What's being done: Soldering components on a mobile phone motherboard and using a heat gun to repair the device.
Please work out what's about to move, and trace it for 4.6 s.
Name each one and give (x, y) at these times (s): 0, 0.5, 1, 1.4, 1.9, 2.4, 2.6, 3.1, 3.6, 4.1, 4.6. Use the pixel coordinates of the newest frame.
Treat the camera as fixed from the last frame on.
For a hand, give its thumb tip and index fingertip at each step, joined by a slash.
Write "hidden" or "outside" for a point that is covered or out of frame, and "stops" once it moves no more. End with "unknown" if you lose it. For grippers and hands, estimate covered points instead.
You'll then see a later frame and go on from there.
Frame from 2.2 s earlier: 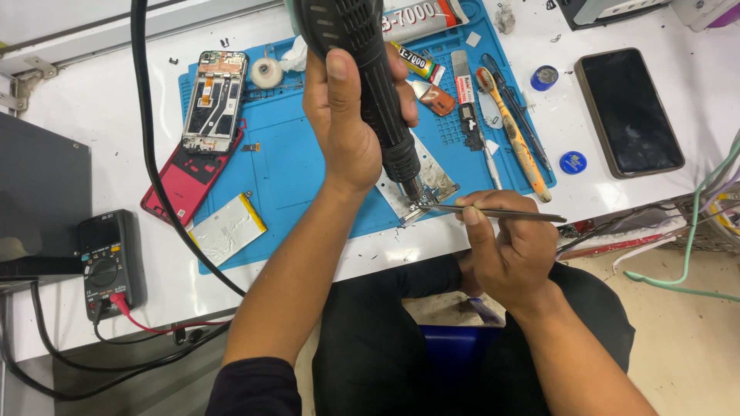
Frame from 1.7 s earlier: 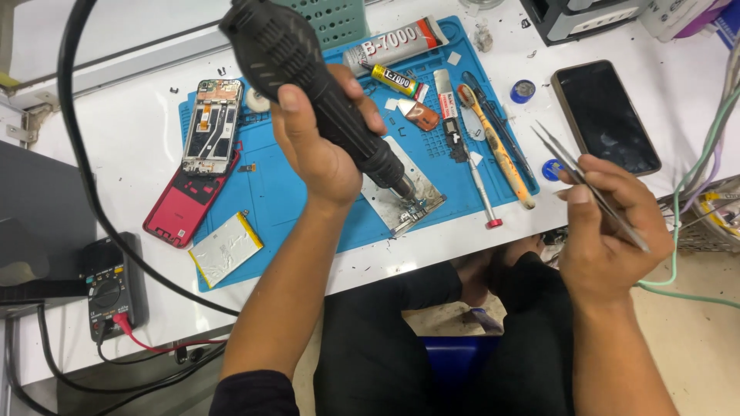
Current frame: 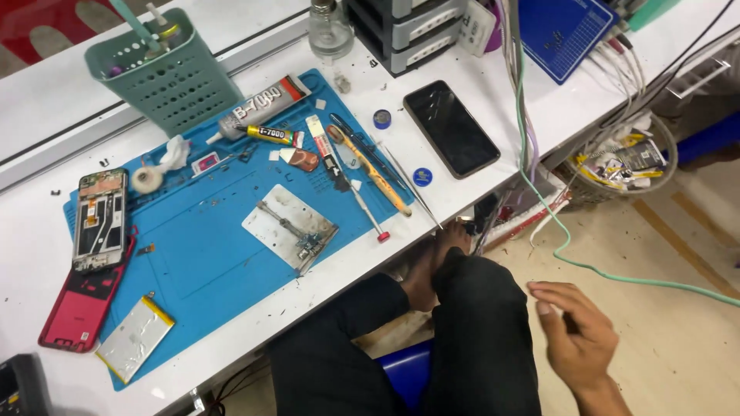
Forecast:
right hand: (537, 302)/(529, 296) (656, 296)/(651, 291) (551, 310)/(522, 305) (487, 386)/(536, 323) (451, 312)/(488, 266) (451, 332)/(485, 274) (444, 330)/(477, 272) stops

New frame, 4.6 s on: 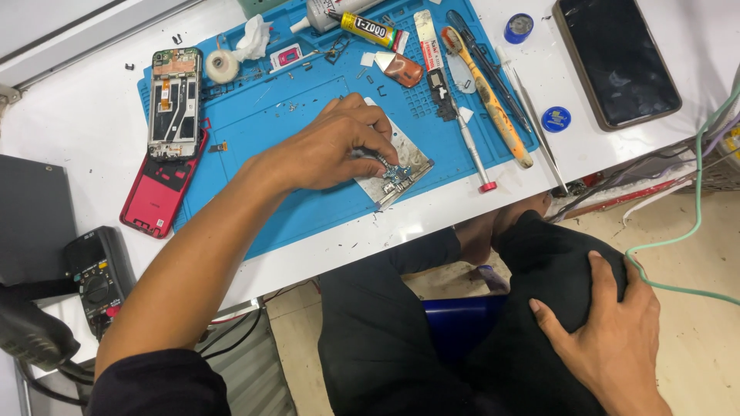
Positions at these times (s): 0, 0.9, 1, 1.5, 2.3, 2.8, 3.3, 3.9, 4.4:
metal circuit board holder: (385, 154) (384, 158) (382, 155) (375, 158) (378, 152) (345, 157) (114, 55) (101, 110) (102, 110)
small circuit board: (397, 177) (397, 178) (397, 174) (395, 177) (419, 141) (425, 120) (424, 117) (427, 122) (429, 121)
left hand: (386, 178)/(397, 169) (386, 173)/(398, 167) (385, 174)/(397, 167) (387, 174)/(395, 169) (358, 144)/(368, 132) (321, 147)/(311, 145) (96, 91)/(102, 94) (96, 143)/(76, 141) (93, 115)/(66, 116)
right hand: (535, 307)/(596, 255) (439, 176)/(419, 161) (427, 162)/(410, 155) (413, 162)/(400, 160) (443, 139)/(431, 127) (451, 112)/(438, 102) (445, 111)/(433, 102) (456, 121)/(446, 126) (593, 247)/(581, 230)

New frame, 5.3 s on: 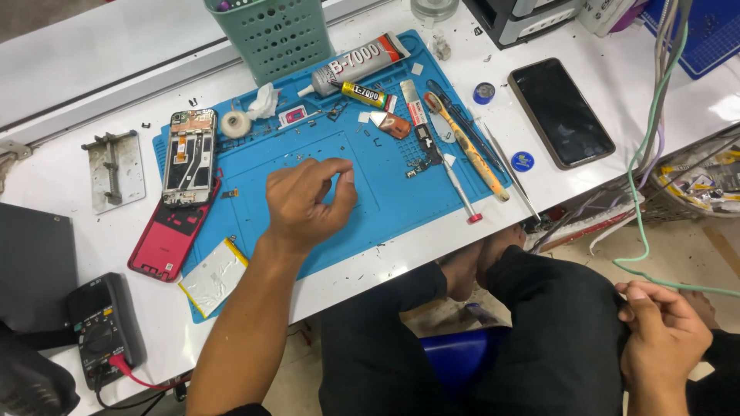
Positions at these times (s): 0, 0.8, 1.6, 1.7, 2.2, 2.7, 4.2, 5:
smartphone with green-orange gradient back: hidden hidden (701, 100) (694, 108) (664, 117) (554, 159) (419, 180) (356, 177)
left hand: (348, 169)/(349, 167) (362, 178)/(365, 176) (354, 175)/(353, 172) (356, 177)/(356, 173) (379, 190)/(380, 188) (403, 201)/(403, 188) (422, 179)/(438, 193) (362, 149)/(353, 145)
right hand: (635, 286)/(632, 288) (655, 284)/(633, 289) (656, 130)/(657, 115) (632, 142)/(627, 135) (573, 173)/(557, 199) (581, 183)/(590, 179) (444, 145)/(452, 123) (453, 142)/(438, 112)

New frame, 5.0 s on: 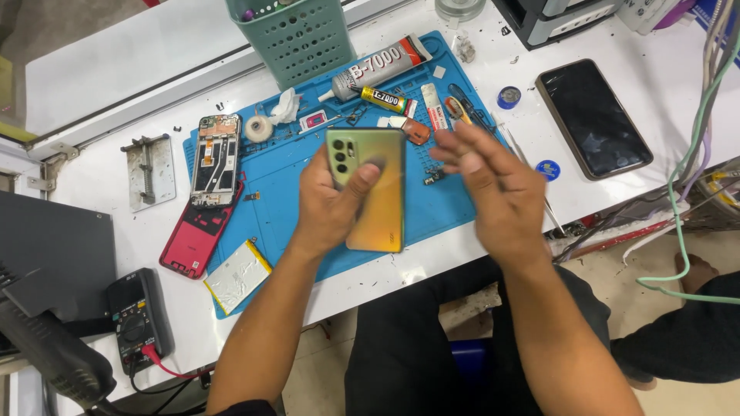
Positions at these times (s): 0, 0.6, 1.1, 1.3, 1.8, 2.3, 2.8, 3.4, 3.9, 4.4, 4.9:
smartphone with green-orange gradient back: (370, 188) (338, 172) (355, 178) (363, 178) (392, 189) (397, 190) (405, 195) (412, 199) (413, 201) (418, 206) (417, 209)
left hand: (376, 162)/(368, 156) (336, 148)/(326, 130) (353, 155)/(347, 137) (364, 167)/(353, 147) (399, 202)/(386, 182) (406, 206)/(393, 185) (428, 196)/(408, 189) (429, 200)/(408, 193) (431, 204)/(409, 198) (434, 209)/(412, 201) (436, 210)/(413, 202)
right hand: (468, 157)/(454, 125) (548, 132)/(552, 116) (528, 142)/(528, 128) (485, 160)/(482, 142) (431, 180)/(407, 156) (438, 180)/(410, 165) (445, 184)/(421, 165) (452, 189)/(429, 172) (456, 193)/(433, 178) (463, 196)/(442, 184) (460, 203)/(444, 189)

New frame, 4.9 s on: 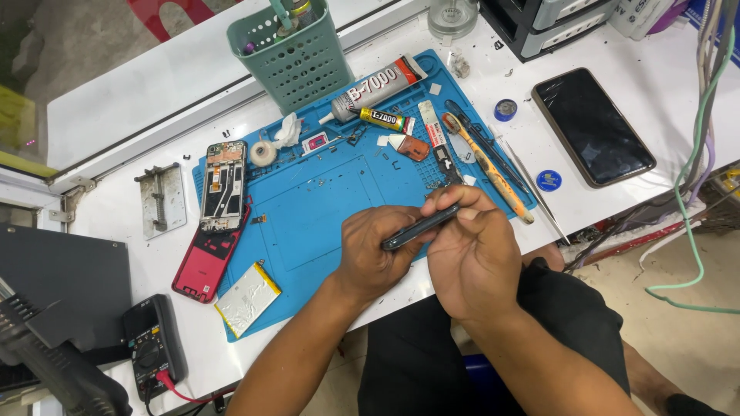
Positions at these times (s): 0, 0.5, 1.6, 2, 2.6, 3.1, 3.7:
smartphone with green-orange gradient back: (421, 228) (411, 233) (372, 225) (371, 221) (365, 214) (355, 214) (354, 209)
left hand: (439, 228)/(416, 221) (432, 233)/(405, 228) (392, 234)/(369, 233) (404, 220)/(369, 218) (395, 208)/(350, 213) (390, 209)/(343, 209) (385, 199)/(333, 192)
right hand: (463, 219)/(447, 206) (453, 227)/(435, 213) (408, 237)/(387, 204) (405, 234)/(392, 193) (421, 181)/(404, 156) (413, 153)/(411, 149) (421, 155)/(413, 159)

